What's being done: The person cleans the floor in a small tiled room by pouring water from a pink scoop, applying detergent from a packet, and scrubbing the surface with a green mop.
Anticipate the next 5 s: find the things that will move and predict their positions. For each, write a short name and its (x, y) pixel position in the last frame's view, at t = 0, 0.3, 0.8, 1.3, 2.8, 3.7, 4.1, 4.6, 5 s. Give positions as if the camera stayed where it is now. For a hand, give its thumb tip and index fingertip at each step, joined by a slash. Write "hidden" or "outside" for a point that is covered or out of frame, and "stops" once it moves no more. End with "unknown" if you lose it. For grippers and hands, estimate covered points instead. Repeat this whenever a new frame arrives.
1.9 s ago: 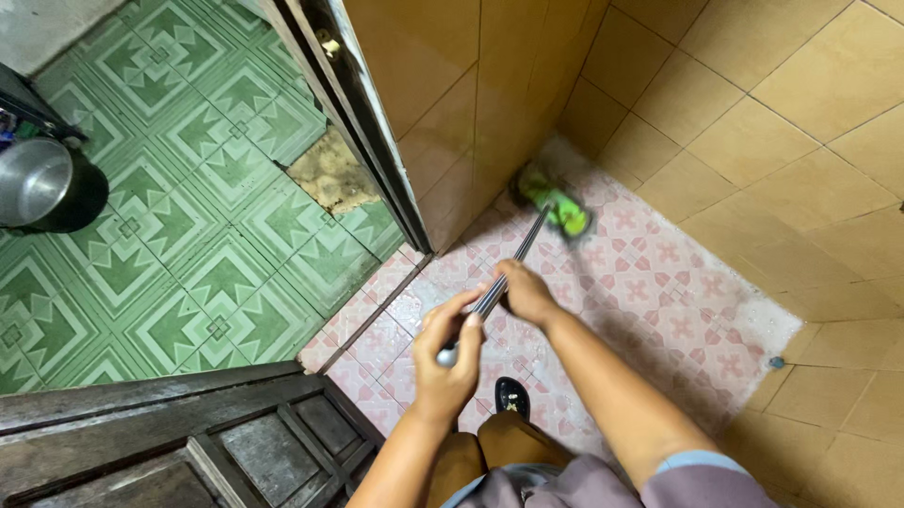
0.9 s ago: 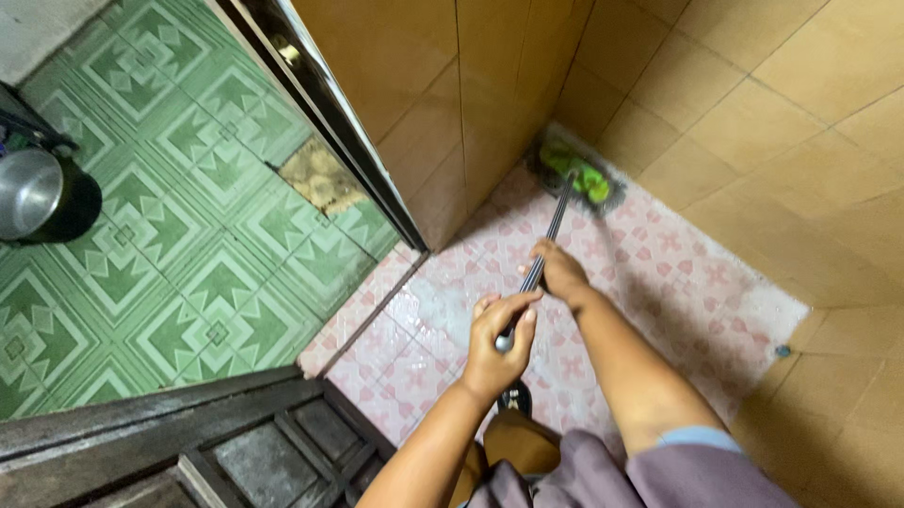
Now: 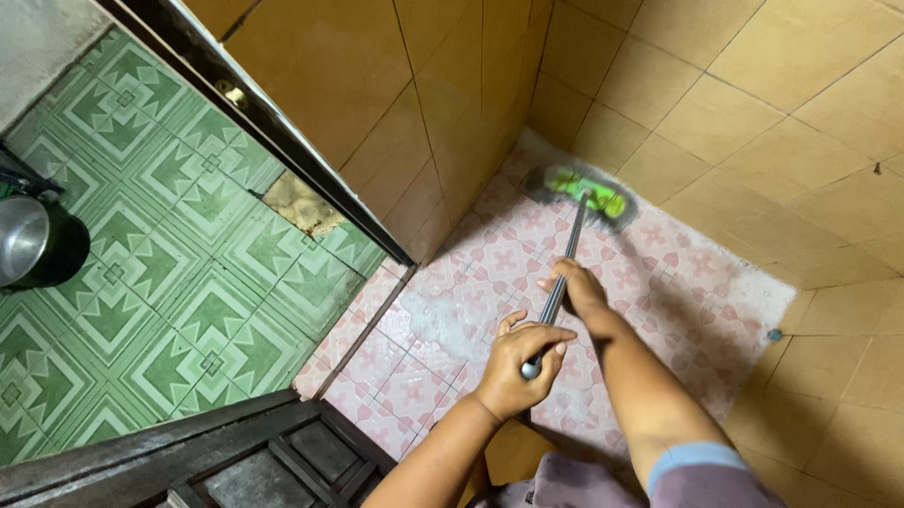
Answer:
green mop with striped handle: (585, 198) (573, 224) (600, 266) (645, 226) (477, 273) (482, 244) (470, 254) (528, 171) (485, 337)
left hand: (562, 347)/(573, 339) (533, 346)/(552, 327) (608, 394)/(633, 389) (616, 350)/(642, 333) (427, 434)/(443, 429) (390, 361)/(403, 339) (382, 385)/(397, 373) (481, 293)/(490, 279) (369, 414)/(391, 388)
right hand: (554, 267)/(555, 272) (527, 283)/(535, 289) (556, 323)/(571, 325) (589, 280)/(593, 288) (444, 334)/(457, 344) (434, 327)/(433, 318) (410, 328)/(416, 332) (491, 250)/(491, 263) (414, 364)/(438, 369)

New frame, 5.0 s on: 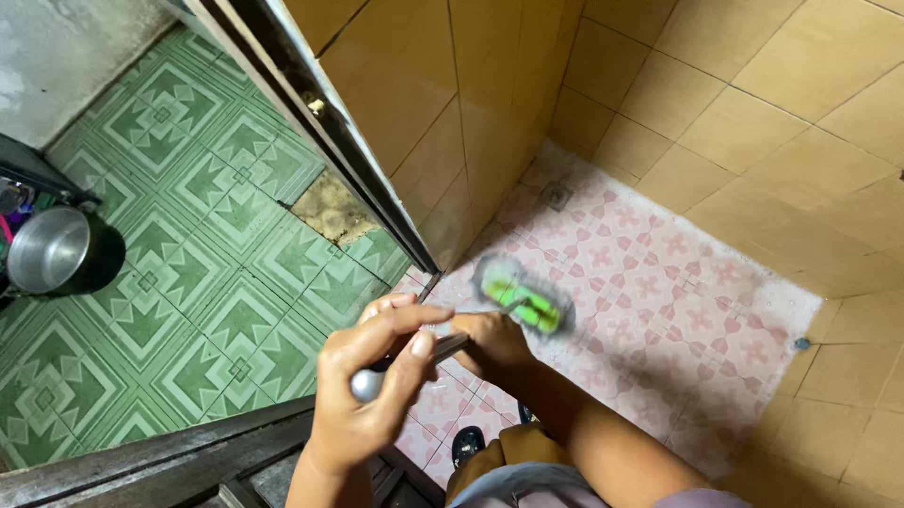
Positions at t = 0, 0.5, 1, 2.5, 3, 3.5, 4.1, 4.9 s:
green mop with striped handle: (518, 299) (632, 211) (634, 196) (735, 351) (576, 337) (664, 410) (639, 422) (430, 371)
left hand: (425, 337)/(442, 317) (579, 333)/(594, 325) (582, 251)/(599, 241) (607, 345)/(617, 350) (449, 257)/(460, 266) (479, 325)/(486, 332) (500, 335)/(509, 345) (287, 279)/(288, 290)
right hand: (448, 339)/(470, 345) (580, 271)/(576, 277) (555, 261)/(572, 267) (630, 346)/(632, 345) (519, 298)/(512, 304) (529, 336)/(532, 350) (545, 364)/(545, 366) (396, 329)/(393, 341)

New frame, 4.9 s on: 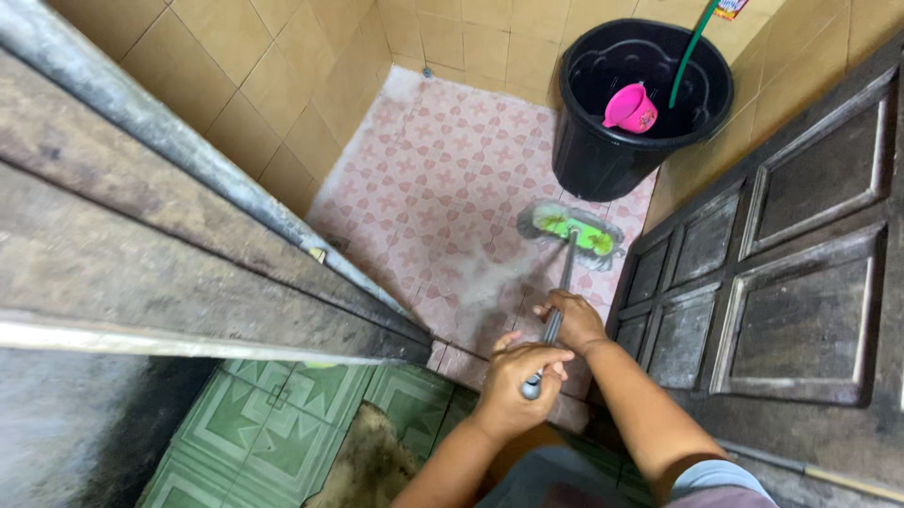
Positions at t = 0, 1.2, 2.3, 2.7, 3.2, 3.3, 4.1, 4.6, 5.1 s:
green mop with striped handle: (573, 234) (560, 385) (598, 336) (554, 505) (620, 256) (622, 255) (535, 461) (582, 257) (522, 419)
left hand: (555, 372)/(567, 362) outside outside/(585, 507) outside (612, 433)/(618, 426) (612, 417)/(618, 410) outside (592, 438)/(597, 427) outside
right hand: (538, 312)/(548, 313) (516, 415)/(525, 406) (544, 394)/(554, 381) (486, 503)/(506, 502) (585, 357)/(582, 345) (591, 351)/(586, 336) (505, 469)/(512, 458) (569, 361)/(561, 332) (497, 467)/(511, 449)

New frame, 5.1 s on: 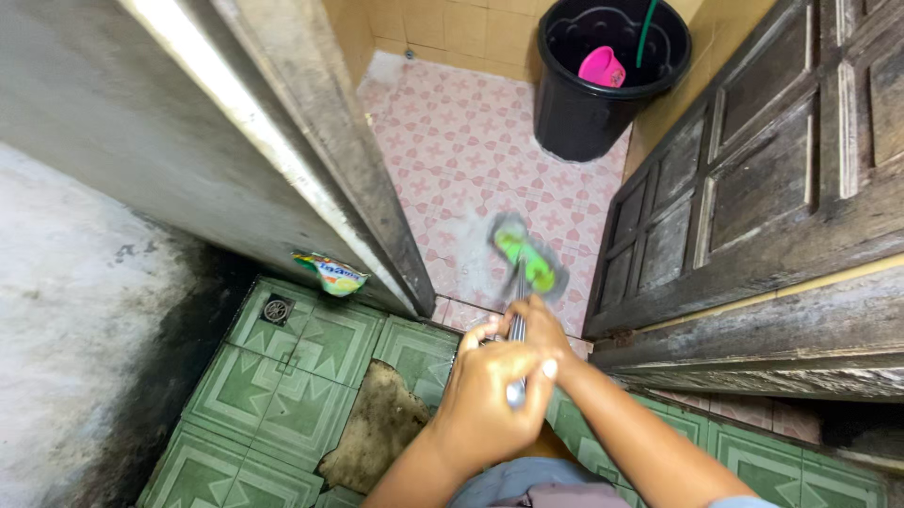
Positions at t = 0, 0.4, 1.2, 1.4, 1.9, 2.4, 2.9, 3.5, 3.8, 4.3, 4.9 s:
green mop with striped handle: (523, 261) (458, 232) (411, 279) (423, 239) (456, 258) (542, 193) (569, 199) (576, 332) (586, 213) (596, 193) (574, 337)
left hand: (546, 371)/(551, 372) (523, 359)/(531, 348) (486, 273)/(491, 262) (475, 274)/(481, 261) (475, 355)/(484, 327) (541, 305)/(548, 300) (567, 313)/(571, 301) (597, 478)/(598, 471) (609, 345)/(609, 342) (622, 316)/(624, 307) (560, 439)/(568, 430)
right hand: (501, 339)/(511, 325) (481, 311)/(482, 312) (461, 284)/(454, 293) (454, 262)/(454, 272) (456, 324)/(459, 318) (517, 283)/(525, 286) (545, 282)/(541, 279) (528, 381)/(539, 380) (555, 306)/(568, 310) (565, 287)/(572, 280) (519, 378)/(527, 373)

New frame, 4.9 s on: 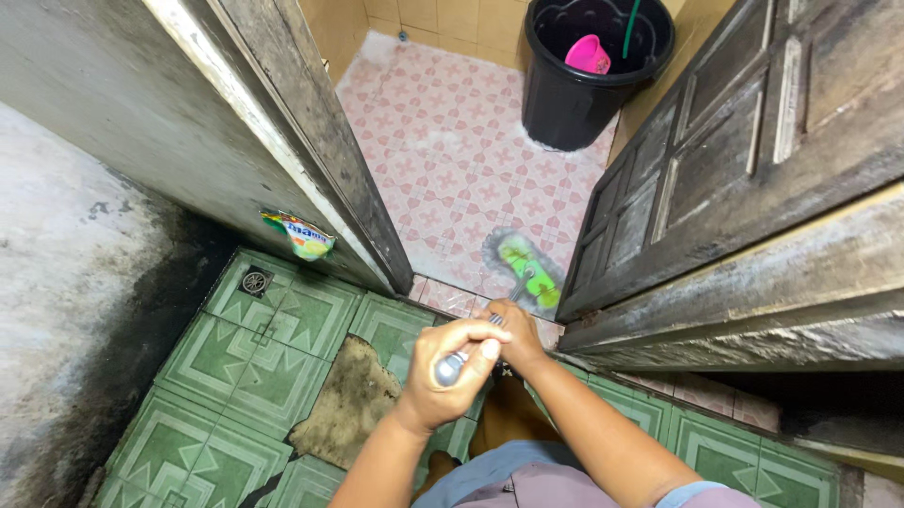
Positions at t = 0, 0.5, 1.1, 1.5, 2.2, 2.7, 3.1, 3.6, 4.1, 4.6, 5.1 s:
green mop with striped handle: (527, 272) (567, 144) (540, 191) (570, 136) (562, 174) (582, 137) (569, 158) (505, 285) (522, 175) (489, 229) (467, 230)
left hand: (495, 345)/(504, 338) (557, 229)/(556, 220) (446, 137)/(456, 132) (545, 192)/(549, 181) (537, 215)/(549, 200) (573, 212)/(576, 205) (558, 230)/(561, 220) (534, 475)/(538, 431) (564, 287)/(565, 275) (512, 350)/(507, 334) (523, 383)/(521, 381)
right hand: (479, 326)/(488, 322) (538, 239)/(535, 237) (469, 219)/(476, 215) (535, 197)/(531, 193) (516, 255)/(522, 248) (552, 209)/(555, 206) (537, 239)/(533, 243) (493, 382)/(492, 363) (526, 285)/(536, 257) (481, 322)/(484, 309) (490, 314)/(482, 303)

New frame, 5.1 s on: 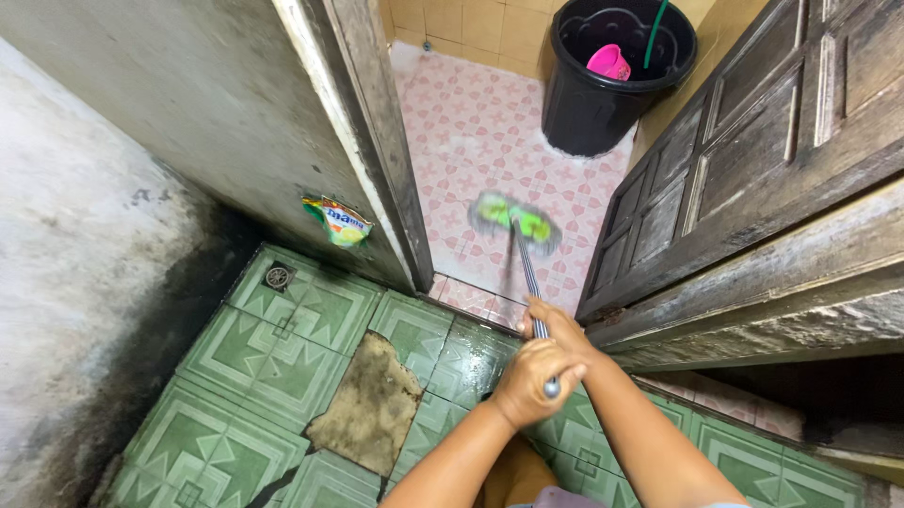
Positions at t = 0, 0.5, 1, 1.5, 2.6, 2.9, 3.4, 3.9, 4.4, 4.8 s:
green mop with striped handle: (514, 222) (497, 247) (505, 180) (493, 239) (543, 161) (544, 174) (540, 236) (571, 141) (516, 229) (481, 215)
left hand: (580, 367)/(577, 366) (532, 390)/(540, 385) (556, 317)/(557, 310) (541, 378)/(548, 369) (569, 271)/(573, 267) (558, 284)/(560, 281) (571, 374)/(579, 367) (597, 257)/(597, 252) (547, 352)/(544, 357) (558, 373)/(554, 374)
right hand: (530, 307)/(522, 297) (474, 347)/(486, 335) (515, 271)/(507, 274) (472, 332)/(490, 337) (526, 256)/(537, 256) (515, 276)/(529, 274) (507, 321)/(523, 330) (551, 254)/(553, 237) (491, 321)/(500, 316) (490, 324)/(494, 317)

